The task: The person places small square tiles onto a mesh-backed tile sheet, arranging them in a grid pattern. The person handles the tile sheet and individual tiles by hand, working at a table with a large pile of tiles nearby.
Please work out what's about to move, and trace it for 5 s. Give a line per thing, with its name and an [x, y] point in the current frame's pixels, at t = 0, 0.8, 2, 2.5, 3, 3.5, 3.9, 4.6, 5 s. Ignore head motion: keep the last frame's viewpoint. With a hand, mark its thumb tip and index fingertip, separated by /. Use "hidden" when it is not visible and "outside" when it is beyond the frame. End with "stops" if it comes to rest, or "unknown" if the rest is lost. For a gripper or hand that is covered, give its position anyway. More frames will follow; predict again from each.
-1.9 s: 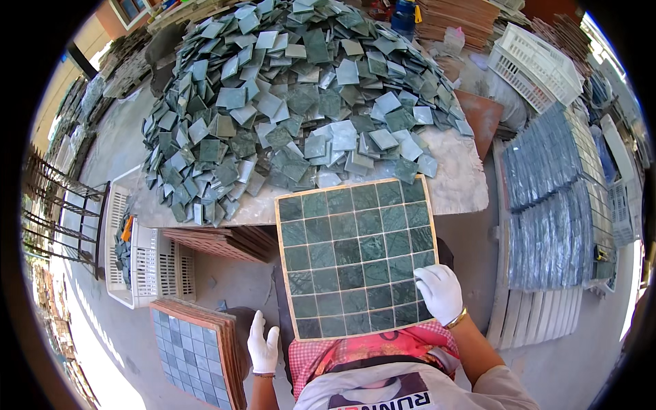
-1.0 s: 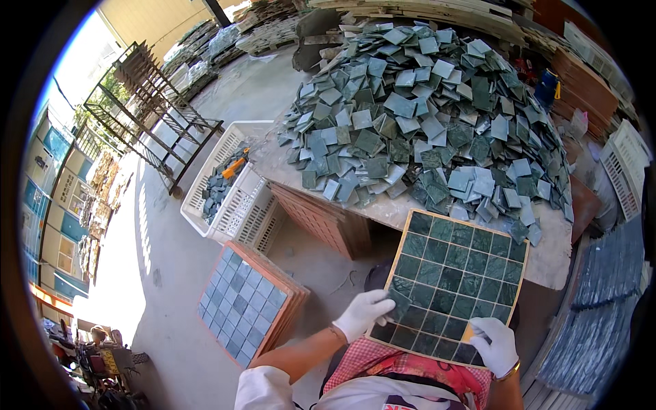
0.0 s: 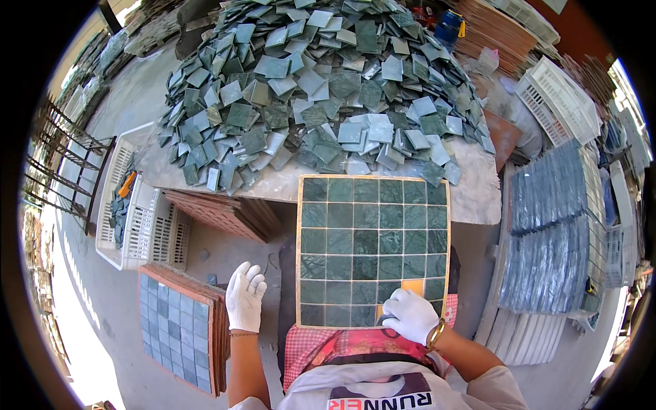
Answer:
blue-green square tile: [451, 172] [451, 172] [461, 181] [396, 274] [389, 293] [379, 299] hidden hidden hidden
green marbled square tile: [433, 174] [433, 174] [433, 174] [433, 174] [433, 174] [433, 174] [433, 174] [435, 180] [412, 292]
left hand: [237, 271]/[245, 263] [258, 279]/[262, 268] [379, 297]/[375, 262] [361, 273]/[383, 263] [357, 269]/[391, 277] [372, 293]/[382, 285] [135, 226]/[139, 211] [230, 298]/[239, 287] [249, 278]/[259, 271]
right hand: [385, 321]/[388, 310] [401, 309]/[398, 297] [466, 179]/[462, 177] [401, 290]/[404, 280] [407, 301]/[414, 275] [394, 323]/[395, 291] [415, 300]/[416, 282] [427, 193]/[437, 169] [412, 308]/[414, 283]

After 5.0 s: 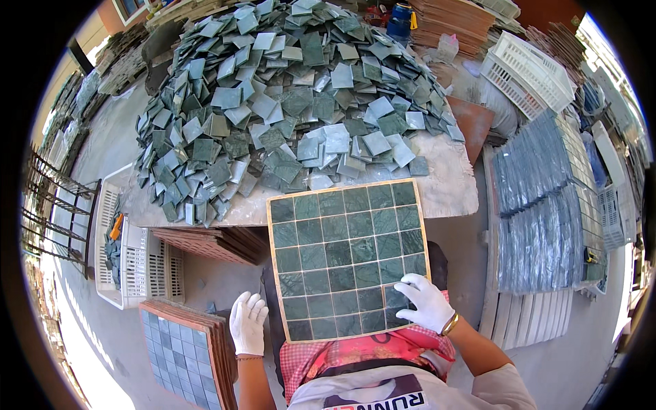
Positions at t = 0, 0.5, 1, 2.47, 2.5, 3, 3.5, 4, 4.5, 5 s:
yellow grid mould tray: [352, 263] [352, 263] [352, 263] [352, 263] [352, 263] [359, 256] [360, 252] [357, 262] [349, 262] [368, 281]
orange backing board: [203, 245] [203, 245] [203, 245] [203, 245] [203, 245] [203, 245] [203, 245] [184, 250] [189, 269] [211, 327]
left hand: [238, 301]/[247, 293] [244, 303]/[252, 295] [237, 297]/[244, 288] [238, 302]/[239, 292] [238, 304]/[239, 294] [247, 257]/[221, 249] [242, 249]/[214, 233] [220, 255]/[221, 259] [144, 278]/[146, 274] outside/[212, 407]
right hand: [400, 311]/[397, 286] [396, 282]/[404, 246] [353, 328]/[343, 301] [367, 227]/[374, 193] [379, 222]/[388, 189] [421, 260]/[436, 230] [423, 262]/[440, 231] [413, 267]/[435, 237] [408, 262]/[428, 234] [231, 331]/[206, 329]

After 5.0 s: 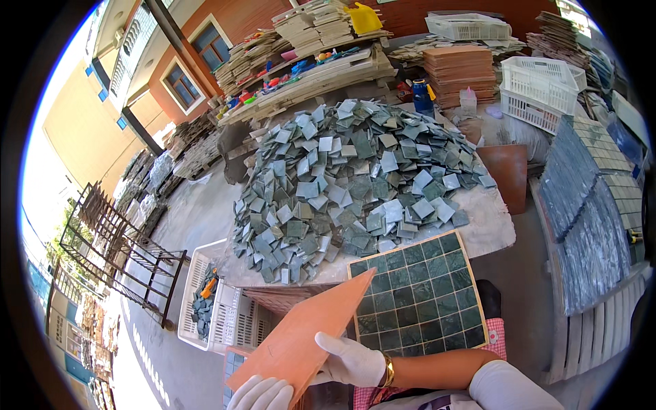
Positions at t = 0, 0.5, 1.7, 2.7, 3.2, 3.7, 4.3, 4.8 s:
orange backing board: [302, 338] [402, 314] [419, 307] [437, 292] [435, 307] [423, 307] stops
left hand: [303, 403]/[290, 385] [330, 353]/[333, 346] [360, 329]/[356, 328] [409, 346]/[413, 339] [374, 343]/[371, 339] [371, 341]/[358, 352] [360, 313]/[361, 302] [364, 302]/[372, 301]
right hand: [318, 335]/[298, 342] [468, 320]/[446, 309] [477, 304]/[484, 292] [496, 329]/[489, 316] [500, 287]/[493, 286] [474, 278]/[489, 286] [471, 279]/[465, 278] [466, 284]/[456, 279]

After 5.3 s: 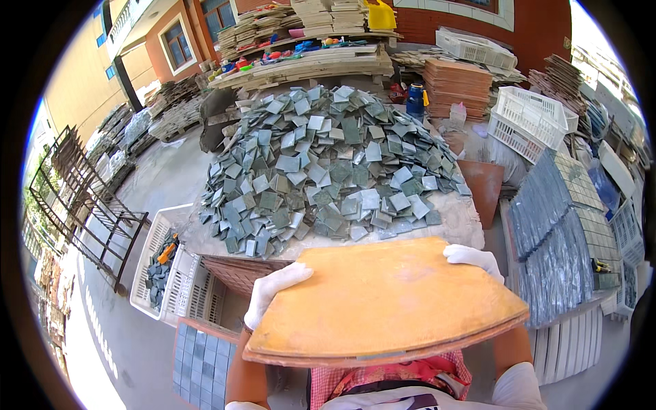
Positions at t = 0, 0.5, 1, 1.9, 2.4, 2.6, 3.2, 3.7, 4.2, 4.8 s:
yellow grid mould tray: [384, 299] [376, 299] [373, 299] [375, 301] [377, 275] [427, 166] [385, 163] [389, 168] stops
orange backing board: [387, 358] hidden hidden hidden hidden [370, 298] stops
left hand: [298, 291]/[303, 275] [313, 309]/[318, 295] [328, 256]/[324, 242] [314, 323]/[307, 302] [255, 304]/[265, 277] [258, 305]/[265, 288] [317, 340]/[321, 330] [371, 371]/[368, 337] [375, 363]/[373, 333] [359, 312]/[346, 284]
right hand: [459, 275]/[451, 261] [436, 290]/[428, 282] [404, 246]/[406, 235] [443, 304]/[446, 283] [456, 274]/[438, 260] [477, 213]/[472, 189] [388, 203]/[385, 184] [383, 244]/[383, 221] [410, 288]/[416, 258] [365, 314]/[371, 279]

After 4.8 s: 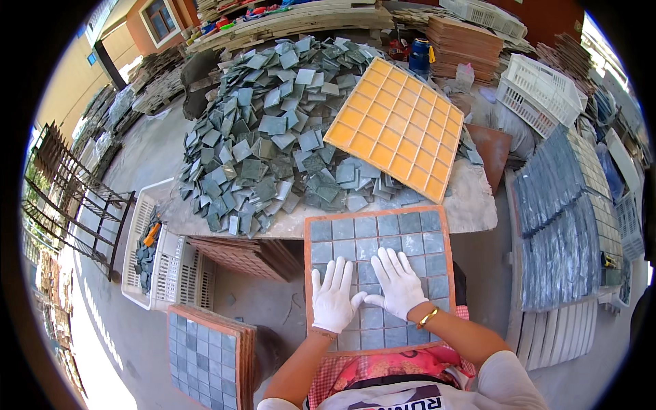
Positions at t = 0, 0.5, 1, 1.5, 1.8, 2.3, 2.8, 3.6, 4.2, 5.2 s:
orange backing board: [379, 281] [379, 281] [379, 281] [379, 281] [379, 281] [379, 281] [379, 281] [383, 278] [391, 275] [391, 277]
grey-green square tile: [323, 274] [323, 274] [323, 274] [323, 274] [323, 274] [323, 274] [323, 274] [323, 274] [323, 274] [347, 272]
left hand: [363, 294]/[348, 263] [344, 267]/[326, 239] [348, 247]/[331, 220] [353, 349]/[334, 319] [352, 338]/[329, 307] [348, 307]/[331, 280] [346, 325]/[326, 295] [307, 285]/[286, 269] [323, 281]/[316, 278] [359, 278]/[343, 276]
right hand: [369, 297]/[377, 257] [376, 262]/[396, 225] [395, 245]/[402, 214] [416, 318]/[422, 285] [435, 286]/[454, 253] [411, 276]/[421, 246] [398, 323]/[407, 291] [459, 307]/[465, 291] [451, 308]/[461, 290] [450, 306]/[460, 289]

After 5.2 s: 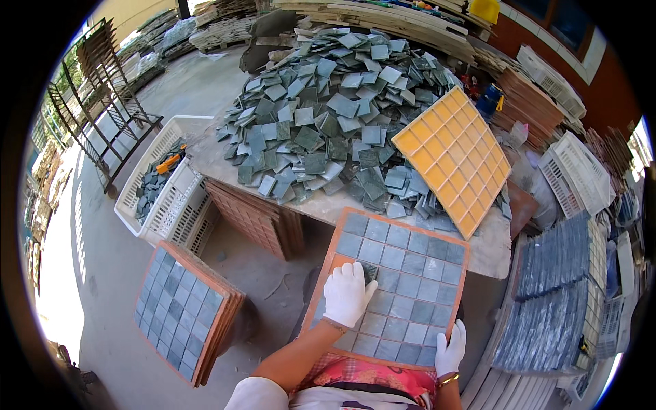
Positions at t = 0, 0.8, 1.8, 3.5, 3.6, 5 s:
orange backing board: [394, 291] [391, 293] [372, 305] [175, 313] [177, 311] [180, 270]
grey-green square tile: [367, 273] [343, 266] [312, 287] hidden hidden hidden
stack of tiled orange boards: [187, 312] [187, 312] [187, 312] [188, 319] [188, 317] [189, 273]
left hand: [372, 282]/[358, 275] [338, 277]/[335, 252] [301, 310]/[322, 313] [200, 299]/[189, 290] [217, 295]/[205, 282] [277, 323]/[274, 308]
right hand: [440, 337]/[453, 325] [435, 337]/[450, 326] [454, 325]/[459, 304] [367, 319]/[373, 313] [368, 319]/[374, 312] [465, 198]/[462, 208]

